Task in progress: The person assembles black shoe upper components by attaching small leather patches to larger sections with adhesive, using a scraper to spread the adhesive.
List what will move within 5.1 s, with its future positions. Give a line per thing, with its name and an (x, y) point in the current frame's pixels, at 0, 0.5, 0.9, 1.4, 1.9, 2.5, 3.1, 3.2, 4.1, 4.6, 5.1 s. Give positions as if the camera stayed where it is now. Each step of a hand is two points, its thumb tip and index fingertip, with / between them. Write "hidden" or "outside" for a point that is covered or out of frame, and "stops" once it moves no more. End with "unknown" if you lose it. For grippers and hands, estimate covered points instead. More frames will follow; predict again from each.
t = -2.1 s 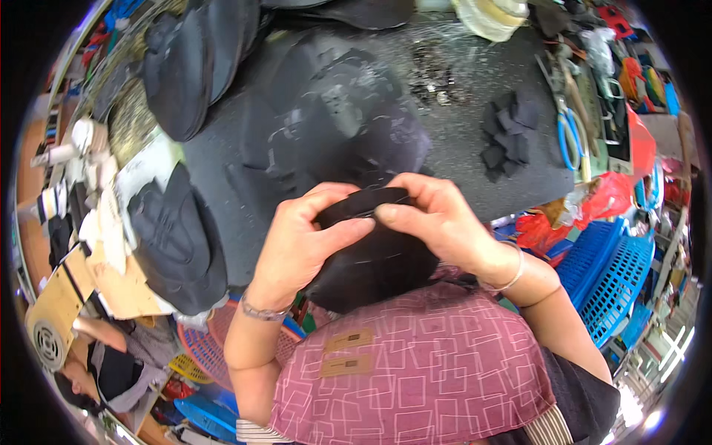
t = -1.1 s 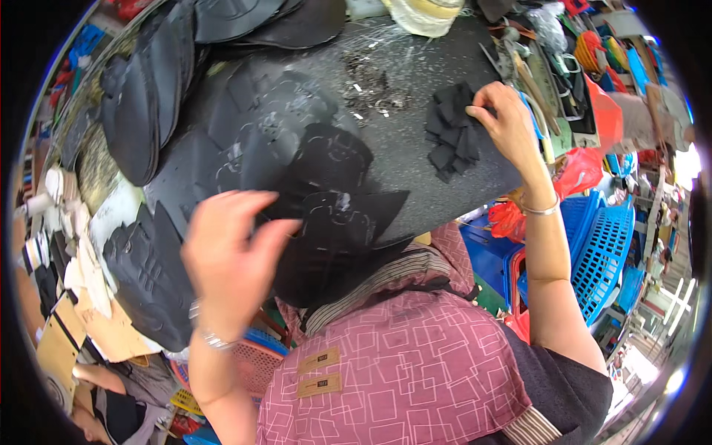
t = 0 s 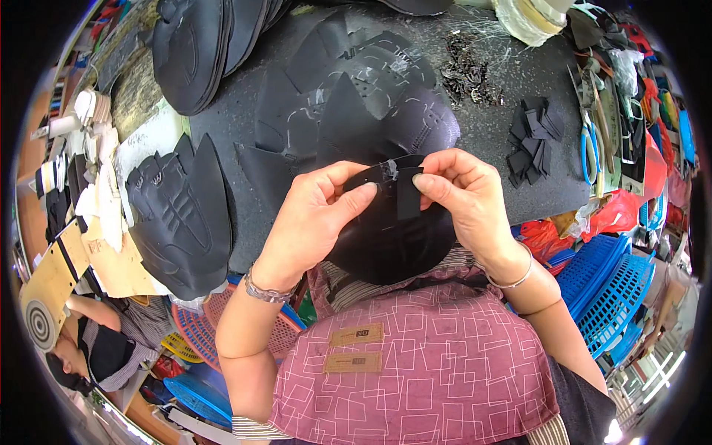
black leather shoe upper: (389, 220) (386, 225) (391, 226) (402, 222) (401, 246) (370, 267) (376, 273) (376, 280) (352, 299) (391, 282) (381, 255)
small black leather patch: (408, 195) (401, 196) (401, 196) (394, 194) hidden hidden hidden hidden hidden hidden hidden
left hand: (374, 187)/(377, 170) (375, 190)/(387, 182) (380, 190)/(387, 184) (377, 187)/(379, 184) (364, 237)/(372, 220) (335, 240)/(360, 221) (336, 240)/(376, 215) (335, 239)/(376, 216) (324, 256)/(339, 245) (340, 241)/(340, 242) (350, 218)/(355, 204)
right hand: (418, 178)/(416, 169) (411, 176)/(407, 171) (406, 175)/(405, 171) (407, 177)/(401, 171) (386, 255)/(383, 214) (372, 260)/(385, 245) (359, 255)/(366, 233) (359, 261)/(367, 239) (358, 285)/(369, 265) (361, 266)/(364, 249) (381, 229)/(386, 201)

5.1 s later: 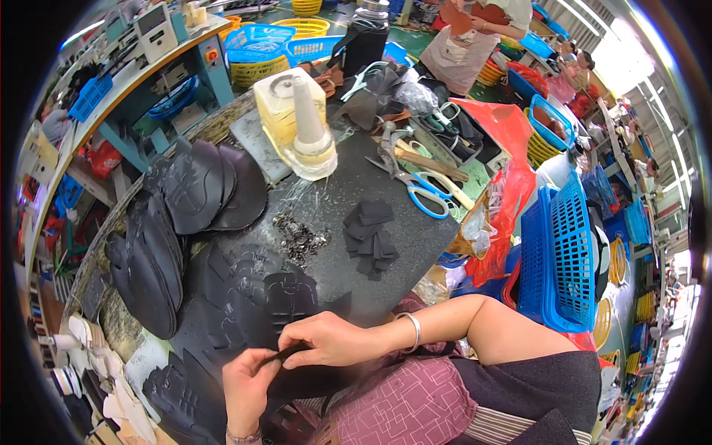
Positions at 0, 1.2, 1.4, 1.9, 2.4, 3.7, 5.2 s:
black leather shoe upper: (306, 376) (311, 368) (314, 368) (316, 367) (302, 343) (282, 344) (319, 356)
small metal ring: hidden hidden hidden hidden (320, 242) (326, 382) (316, 337)
left hand: (278, 365)/(277, 356) (287, 348)/(295, 342) (287, 352)/(294, 344) (289, 349)/(291, 345) (274, 326)/(258, 309) (323, 384)/(323, 379) (298, 335)/(292, 324)
right hand: (290, 363)/(288, 347) (307, 342)/(291, 321) (300, 338)/(288, 302) (299, 341)/(287, 313) (325, 238)/(327, 230) (335, 385)/(329, 377) (322, 336)/(320, 330)

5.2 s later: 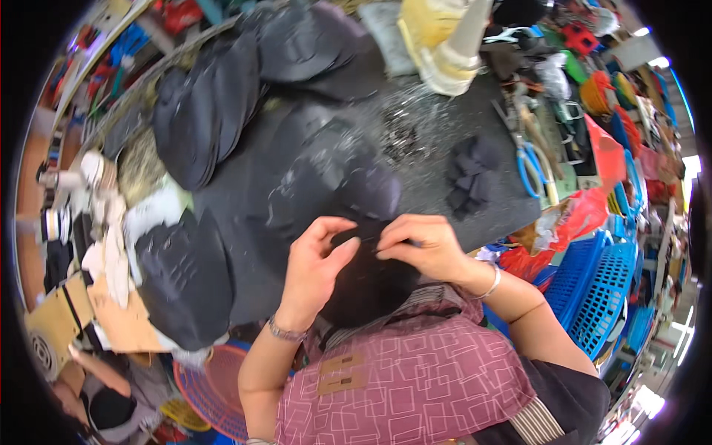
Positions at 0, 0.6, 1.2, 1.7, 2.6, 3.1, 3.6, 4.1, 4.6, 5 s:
black leather shoe upper: (365, 276) (368, 285) (369, 288) (369, 291) (371, 281) (365, 288) (185, 277) stops
black leather shoe upper: (356, 200) (356, 200) (356, 200) (356, 200) (356, 200) (356, 200) (356, 200) (358, 234) (359, 262) (359, 264)
small black leather patch: hidden hidden hidden hidden hidden hidden hidden (476, 160) (365, 245) (367, 242)
small metal ring: (377, 254) (372, 261) (367, 260) (369, 267) (367, 254) (364, 251) hidden hidden hidden hidden
left hand: (357, 243)/(354, 228) (365, 263)/(352, 237) (362, 265)/(338, 223) (363, 270)/(341, 229) (360, 257)/(348, 233) (359, 254)/(360, 249) (143, 261)/(128, 246) (352, 197)/(349, 168) (343, 241)/(350, 235) (345, 241)/(355, 236)
right hand: (384, 254)/(385, 247) (377, 267)/(378, 247) (374, 260)/(370, 250) (371, 267)/(369, 254) (371, 255)/(372, 234) (371, 245)/(364, 240) (488, 153)/(490, 144) (487, 162)/(489, 153) (371, 238)/(372, 234) (368, 231)/(368, 227)

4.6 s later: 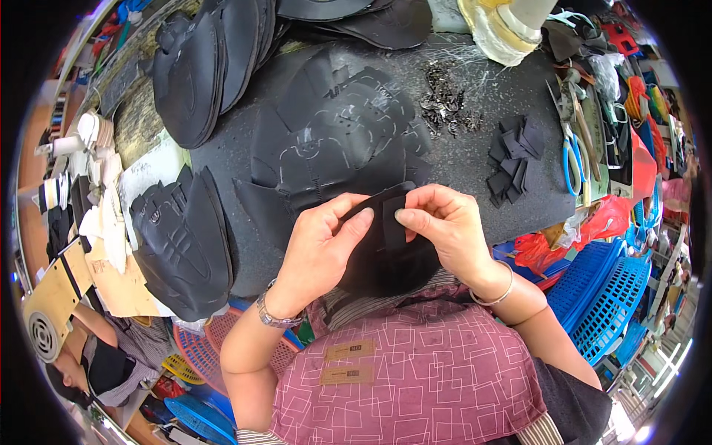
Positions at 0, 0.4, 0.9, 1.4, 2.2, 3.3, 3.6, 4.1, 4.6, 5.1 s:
black leather shoe upper: (386, 245) (385, 247) (383, 245) (335, 237) (351, 229) (413, 231) (430, 236) (431, 234) (317, 195) (120, 138)
small black leather patch: (394, 222) (396, 219) (413, 222) (541, 141) (541, 141) (541, 141) hidden hidden hidden hidden
green glue scraper brush: hidden hidden hidden hidden (539, 15) (562, 85) (561, 180) (556, 153) (541, 16) (527, 10)
left hand: (370, 216)/(377, 207) (372, 217)/(384, 211) (365, 213)/(376, 209) (307, 202)/(307, 195) (323, 188)/(327, 183) (418, 193)/(420, 180) (437, 202)/(438, 184) (439, 197)/(438, 182) (276, 144)/(261, 62) (75, 133)/(57, 115)
right hand: (403, 217)/(404, 210) (400, 207)/(400, 201) (419, 209)/(420, 203) (569, 116)/(577, 103) unknown

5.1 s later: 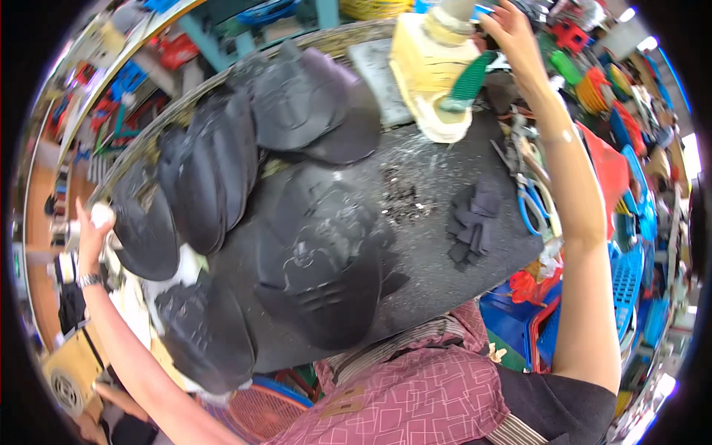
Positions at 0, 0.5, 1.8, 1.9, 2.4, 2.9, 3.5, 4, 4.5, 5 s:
black leather shoe upper: (145, 228) (165, 233) stops
black leather shoe upper: (319, 295) (333, 293) (370, 320) (370, 323) (371, 326) (370, 322) (378, 349) (398, 357) stops
small black leather patch: hidden hidden (389, 305) (380, 302) (369, 305) (362, 302) (354, 340) hidden hidden hidden
grey cone-shaped glue pot cap: (454, 13) (483, 79) (468, 99) stops
left hand: (105, 217)/(84, 196) (309, 282)/(274, 227) (358, 301)/(361, 290) (358, 302)/(365, 293) (353, 307)/(359, 297) (355, 299)/(355, 295) (328, 347)/(331, 339) (342, 336)/(350, 320) (343, 357)/(350, 329) (342, 362)/(355, 338)
right hand: (471, 20)/(482, 9) (472, 81)/(477, 71) (397, 296)/(398, 291) (385, 296)/(385, 292) (374, 297)/(374, 295) (375, 290)/(379, 279) (372, 342)/(379, 330) (374, 356)/(387, 349) (377, 360)/(376, 350) (377, 362)/(384, 355)

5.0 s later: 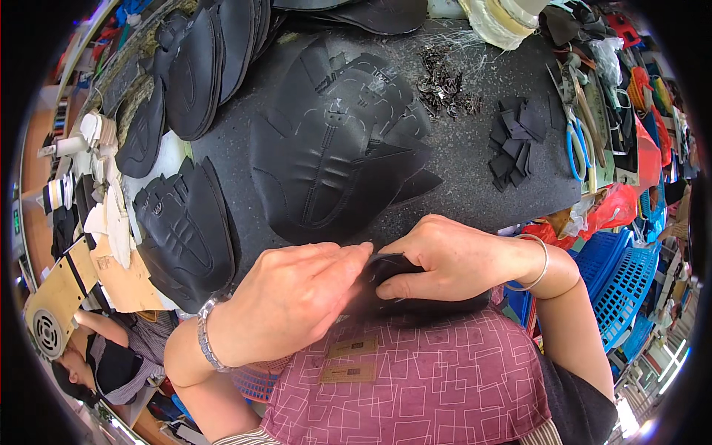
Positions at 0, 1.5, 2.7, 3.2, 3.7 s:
black leather shoe upper: (412, 289) (401, 270) (381, 252) stops
left hand: (342, 288)/(365, 253) (402, 237)/(400, 241) (364, 210)/(376, 209) (364, 221)/(372, 213) (369, 212)/(370, 208)
right hand: (391, 292)/(400, 282) (386, 253)/(379, 237) (396, 220)/(387, 184) (388, 205)/(396, 127) (385, 212)/(384, 163)

